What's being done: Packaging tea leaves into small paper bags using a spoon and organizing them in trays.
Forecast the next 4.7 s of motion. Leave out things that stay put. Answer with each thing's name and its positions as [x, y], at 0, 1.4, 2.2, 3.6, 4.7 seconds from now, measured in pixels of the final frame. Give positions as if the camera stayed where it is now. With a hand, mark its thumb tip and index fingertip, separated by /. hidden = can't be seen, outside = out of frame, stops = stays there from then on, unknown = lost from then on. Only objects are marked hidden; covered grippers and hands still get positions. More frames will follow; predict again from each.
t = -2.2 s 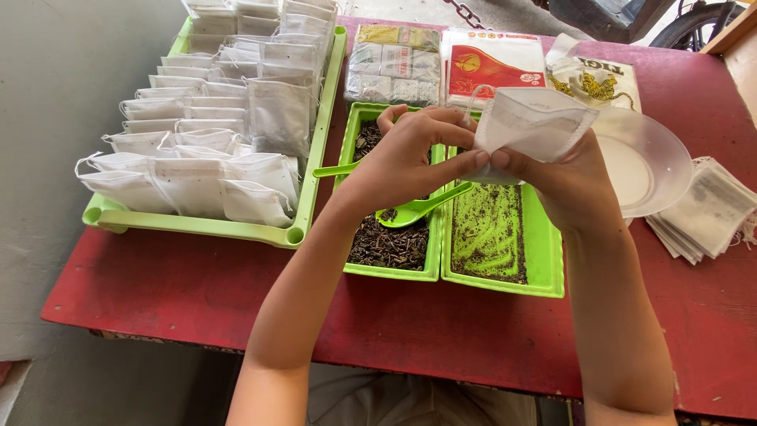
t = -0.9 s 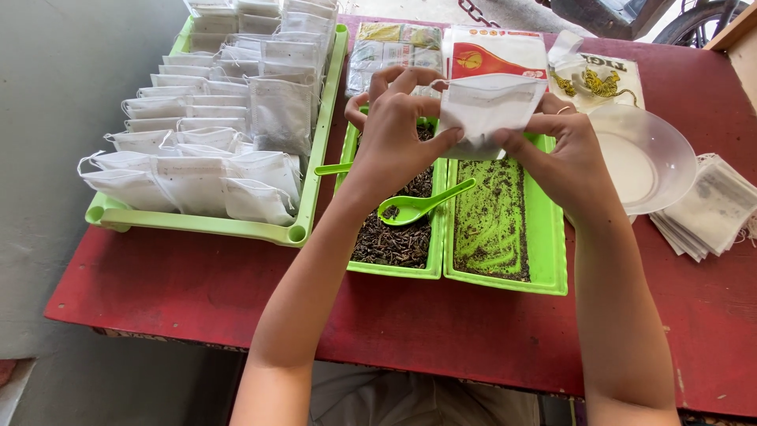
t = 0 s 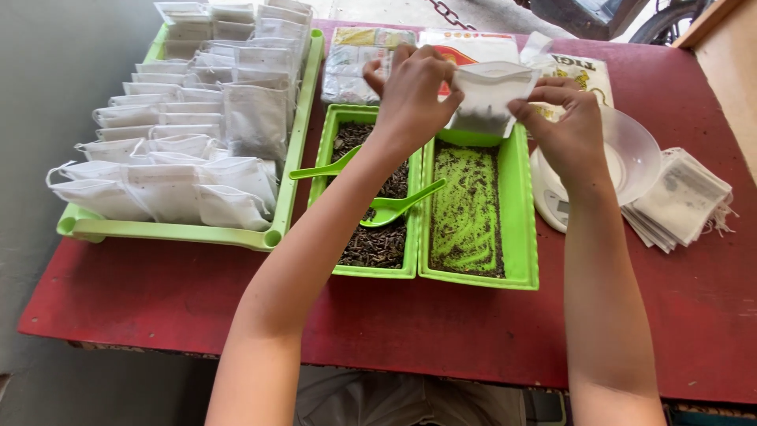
white paper bag filled with tea: [488, 99] [609, 133] [609, 133] [612, 102] [244, 125]
left hand: [459, 95]/[454, 100] [586, 109]/[567, 85] [609, 85]/[586, 84] [581, 77]/[578, 78] [207, 116]/[208, 120]
right hand: [509, 103]/[520, 99] [666, 156]/[668, 144] [668, 122]/[652, 128] [656, 96]/[661, 92] [274, 112]/[283, 113]

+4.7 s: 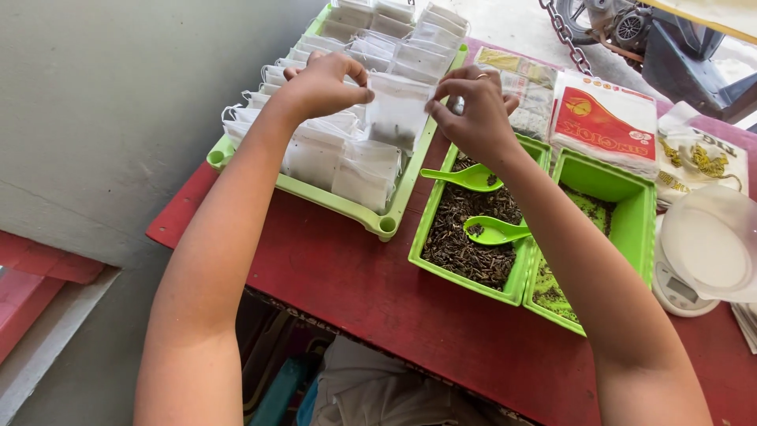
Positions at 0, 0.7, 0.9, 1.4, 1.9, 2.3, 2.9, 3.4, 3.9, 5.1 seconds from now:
white paper bag filled with tea: [397, 111] [388, 120] stops
clear plastic weighing bowl: [713, 244] [713, 244] [713, 244] [713, 244] [713, 244] [713, 244] [726, 254] [739, 278] [714, 249] outside
left hand: [370, 94]/[366, 97] [358, 133]/[360, 130] [358, 129]/[367, 132] [381, 107]/[384, 107] [519, 124]/[506, 116] [693, 203]/[688, 184] outside [743, 265]/[747, 262] outside outside
right hand: [427, 107]/[433, 110] [400, 143]/[410, 130] [409, 152]/[402, 144] [423, 122]/[437, 116] [552, 127]/[560, 123] [737, 196]/[739, 198] outside outside outside outside

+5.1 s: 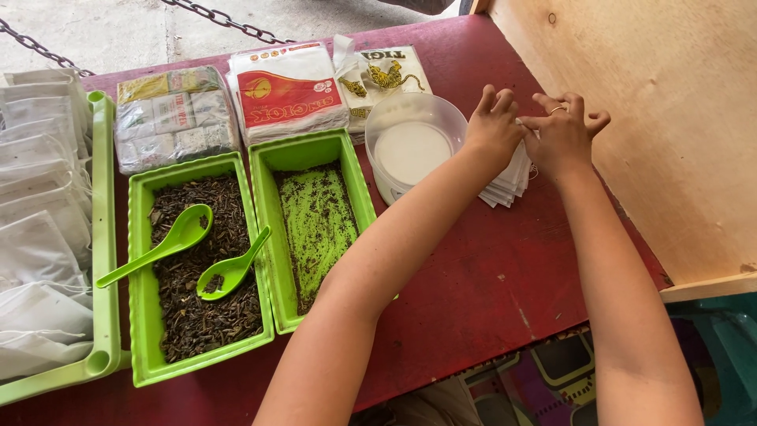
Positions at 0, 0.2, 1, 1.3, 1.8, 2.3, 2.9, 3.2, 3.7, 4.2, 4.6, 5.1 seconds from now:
empty white drawstring paper bag: [516, 160] [518, 156] [216, 212] [133, 273] [148, 262] [99, 279] [68, 275] [69, 279] [99, 266] [63, 289] [49, 282] [2, 285]
left hand: [508, 137]/[511, 130] [502, 138]/[518, 115] [275, 121]/[268, 120] [217, 183]/[208, 183] [196, 196]/[178, 184] [203, 200]/[198, 199] [191, 200]/[184, 196] [189, 197]/[184, 196] [192, 194]/[186, 197] [206, 210]/[195, 200] [198, 197]/[189, 201] [175, 183]/[165, 176]
right hand: [527, 129]/[522, 126] [523, 112]/[522, 114] [293, 118]/[298, 111] [248, 173]/[247, 167] [240, 195]/[263, 188] [218, 172]/[228, 181] [234, 219]/[211, 187] [240, 191]/[230, 187] [248, 180]/[268, 178] [243, 190]/[245, 185] [242, 182]/[244, 172] [228, 182]/[239, 172]

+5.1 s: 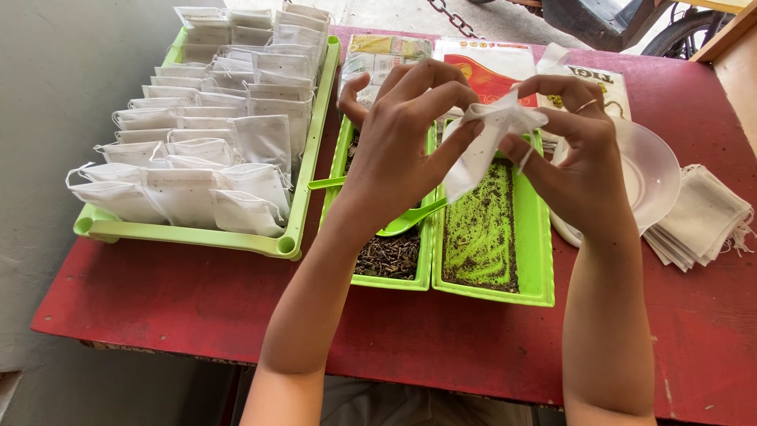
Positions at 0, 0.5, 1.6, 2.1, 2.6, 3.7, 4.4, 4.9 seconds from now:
empty white drawstring paper bag: [485, 140] [490, 137] [470, 149] [393, 130] [360, 130] [358, 132] [367, 141] [379, 157]
green plastic spoon: [408, 219] [408, 219] [408, 219] [408, 219] [390, 208] [414, 196] [440, 186] [464, 154]
left hand: [480, 120]/[475, 112] [459, 127]/[452, 131] [461, 182]/[452, 156] [372, 164]/[371, 127] [337, 157]/[339, 131] [337, 157]/[334, 138] [349, 164]/[339, 147] [353, 177]/[350, 168]
right hand: [499, 137]/[504, 132] [518, 126]/[528, 119] [494, 151]/[502, 130] [441, 209]/[455, 199] [404, 211]/[409, 200] [428, 184]/[441, 193] [481, 162]/[491, 164] [529, 136]/[528, 137]

